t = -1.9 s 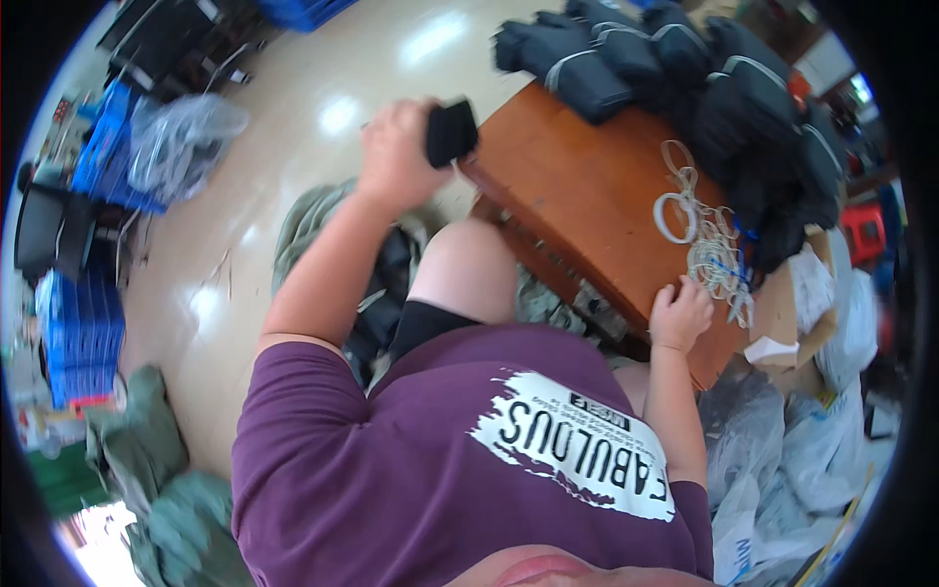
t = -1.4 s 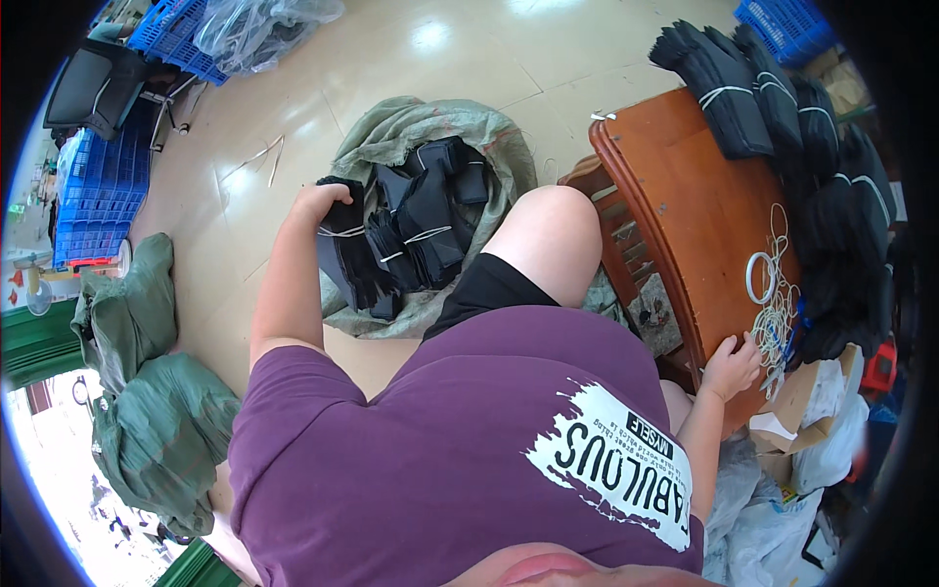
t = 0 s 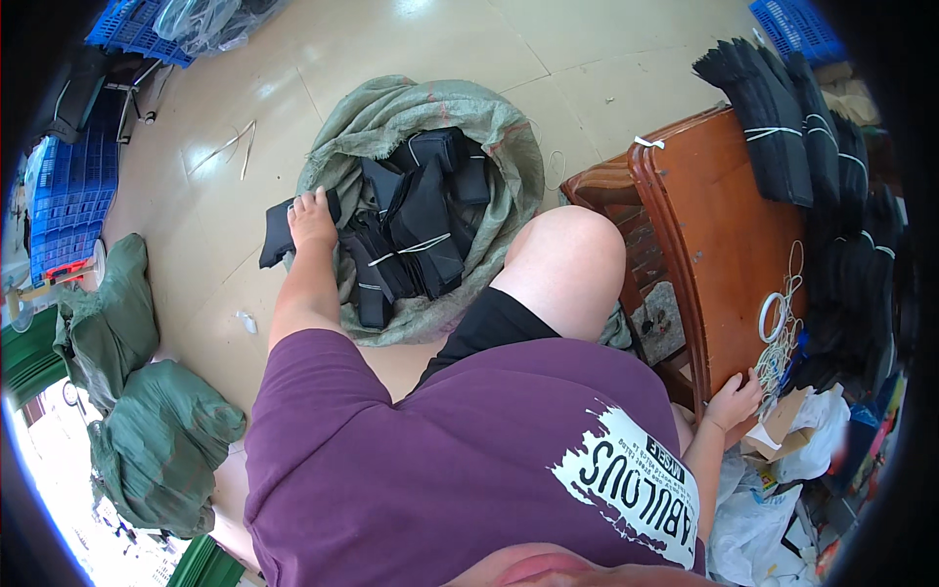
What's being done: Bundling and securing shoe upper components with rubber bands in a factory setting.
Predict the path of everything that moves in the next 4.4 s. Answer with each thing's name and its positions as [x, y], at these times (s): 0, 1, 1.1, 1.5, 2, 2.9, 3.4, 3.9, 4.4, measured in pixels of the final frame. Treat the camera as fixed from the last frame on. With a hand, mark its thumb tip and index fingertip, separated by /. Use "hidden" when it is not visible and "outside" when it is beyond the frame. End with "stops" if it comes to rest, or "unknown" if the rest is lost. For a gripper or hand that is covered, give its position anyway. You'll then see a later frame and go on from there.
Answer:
banded black shoe upper bundle: [877, 261] [877, 261] [877, 261] [877, 261] [877, 261] [877, 261] [877, 261] [886, 254] [882, 223]
banded black shoe upper bundle: [851, 169] [851, 169] [851, 169] [851, 169] [845, 147] [861, 170] hidden hidden hidden
left hand: [322, 215]/[322, 189] [459, 117]/[478, 88] [575, 101]/[609, 84] [832, 180]/[841, 168] [841, 187]/[822, 147] [848, 196]/[846, 149] unknown
right hand: [741, 377]/[752, 371] [723, 371]/[737, 367] [723, 369]/[738, 365] [715, 366]/[732, 364] [711, 366]/[729, 364] [710, 369]/[729, 365] [712, 364]/[729, 361] [716, 359]/[731, 358] [715, 357]/[729, 356]

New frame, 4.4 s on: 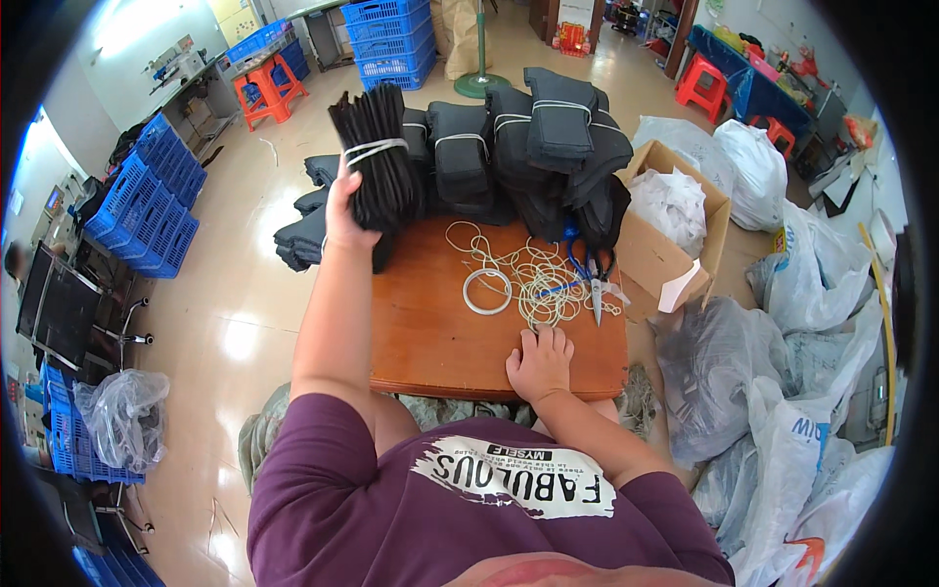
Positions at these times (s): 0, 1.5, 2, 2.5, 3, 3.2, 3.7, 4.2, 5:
banded black shoe upper bundle: [377, 156] [516, 349] [518, 345] [518, 339] [537, 317] [551, 310] [556, 310] [572, 300] [571, 296]
banded black shoe upper bundle: [415, 135] [393, 132] [386, 124] [251, 168] [235, 485] [252, 497] [328, 457] [332, 471] [329, 535]
left hand: [356, 178]/[371, 145] [410, 136]/[385, 144] [392, 125]/[380, 130] [221, 203]/[245, 180] [236, 492]/[239, 485] [259, 504]/[249, 500] [345, 472]/[312, 458] [328, 488]/[318, 474] [353, 538]/[340, 550]
right hand: [517, 354]/[527, 337] [507, 378]/[521, 347] [506, 372]/[521, 341] [507, 355]/[522, 327] [526, 338]/[536, 317] [540, 333]/[550, 313] [545, 334]/[558, 312] [562, 329]/[572, 315] [564, 328]/[576, 321]

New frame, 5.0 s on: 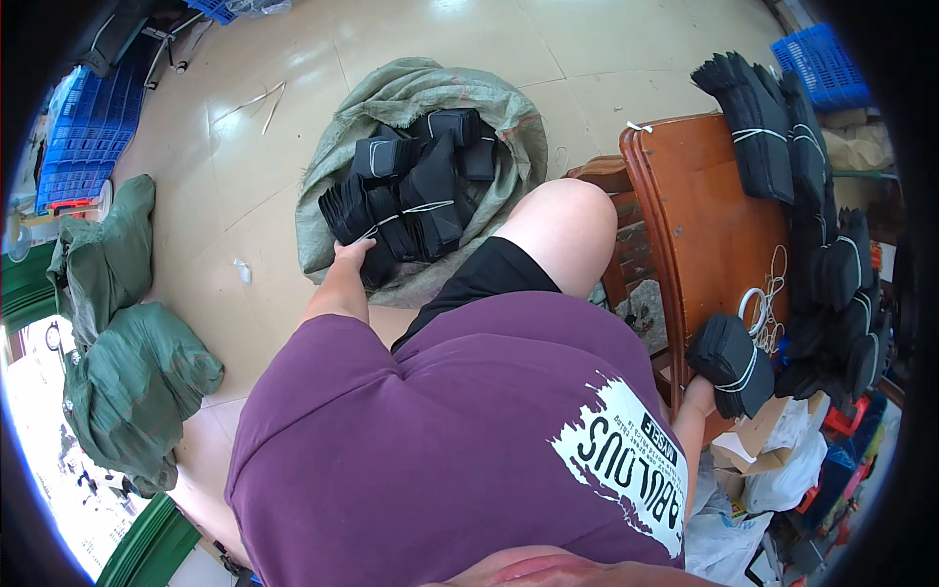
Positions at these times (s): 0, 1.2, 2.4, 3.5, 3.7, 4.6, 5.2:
banded black shoe upper bundle: [732, 364] [712, 353] [702, 333] [725, 353] [728, 361] [700, 348] [693, 337]
thin banded black shoe upper bundle: [767, 84] [767, 84] [755, 22] [396, 176] [398, 175] hidden hidden
banded black shoe upper bundle: [753, 135] [753, 135] [753, 135] [753, 135] [753, 135] [753, 135] [715, 96]
left hand: [371, 243]/[342, 236] [484, 71]/[487, 58] [766, 32]/[773, 24] [421, 228]/[394, 194] [423, 218]/[390, 192] [767, 122]/[759, 74] [698, 37]/[687, 45]
right hand: [705, 366]/[706, 369] [697, 347]/[713, 347] [685, 332]/[704, 332] [697, 353]/[707, 352] [698, 360]/[708, 357] [685, 342]/[703, 338] [676, 336]/[698, 337]

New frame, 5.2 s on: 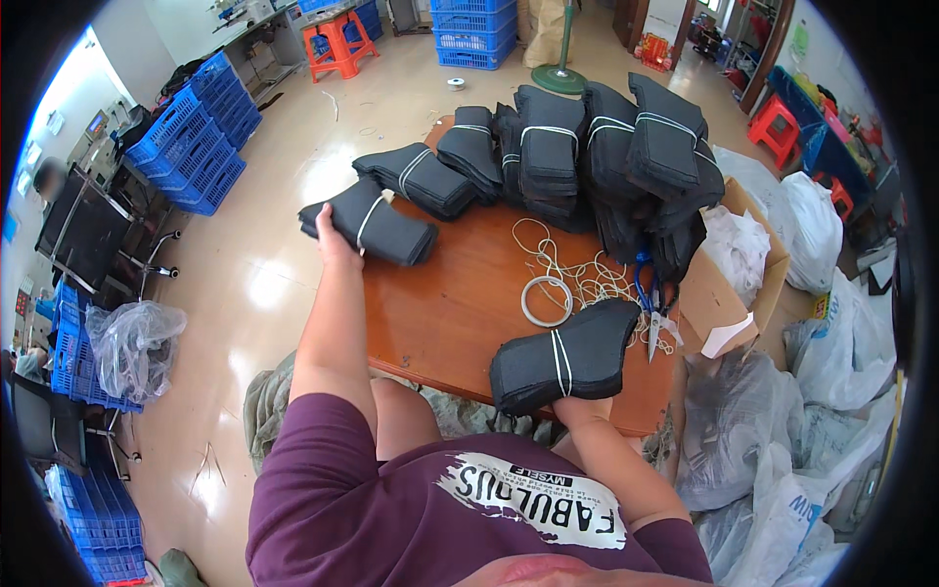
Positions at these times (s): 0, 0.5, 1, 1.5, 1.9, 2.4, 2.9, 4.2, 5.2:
banded black shoe upper bundle: [563, 360] [594, 339] [618, 322] [626, 325] [590, 350] [570, 366] [573, 364] [606, 337] [566, 367]
banded black shoe upper bundle: [370, 223] [242, 444] [304, 530] [319, 511] hidden hidden hidden hidden hidden
banded black shoe upper bundle: [418, 178] [418, 178] [418, 178] [418, 178] [418, 178] [424, 181] [355, 247] hidden hidden
left hand: [321, 208]/[334, 212] [195, 417]/[215, 410] [266, 509]/[278, 510] [317, 506]/[307, 511] [265, 363]/[258, 354] [393, 161]/[384, 182] [309, 233]/[329, 224] [285, 478]/[284, 480] [488, 162]/[443, 173]
right hand: [546, 379]/[569, 352] [575, 362]/[590, 341] [602, 347]/[613, 332] [601, 354]/[618, 338] [569, 364]/[585, 341] [550, 380]/[566, 354] [557, 379]/[576, 355] [597, 358]/[615, 338] [547, 389]/[565, 359]

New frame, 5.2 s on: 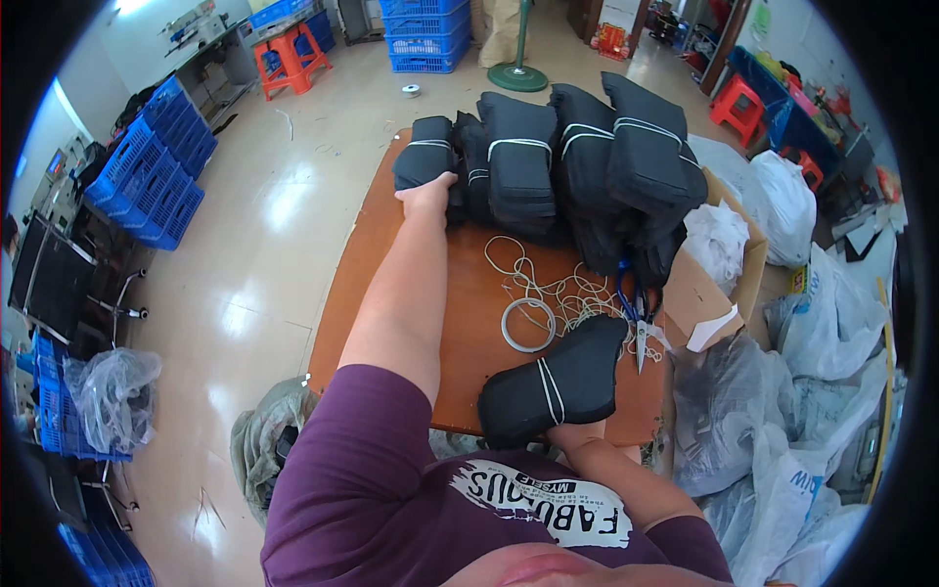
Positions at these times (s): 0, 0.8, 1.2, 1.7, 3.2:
banded black shoe upper bundle: [552, 386] [573, 353] [576, 335] [583, 332] [547, 437]
banded black shoe upper bundle: [427, 156] [238, 482] [248, 552] [298, 530] hidden
left hand: [449, 180]/[402, 195] [246, 508]/[257, 500] [273, 565]/[274, 558] [339, 535]/[355, 560] [369, 496]/[388, 487]
right hand: [535, 411]/[550, 378] [551, 381]/[571, 350] [567, 362]/[576, 343] [571, 357]/[584, 332] [507, 450]/[519, 429]

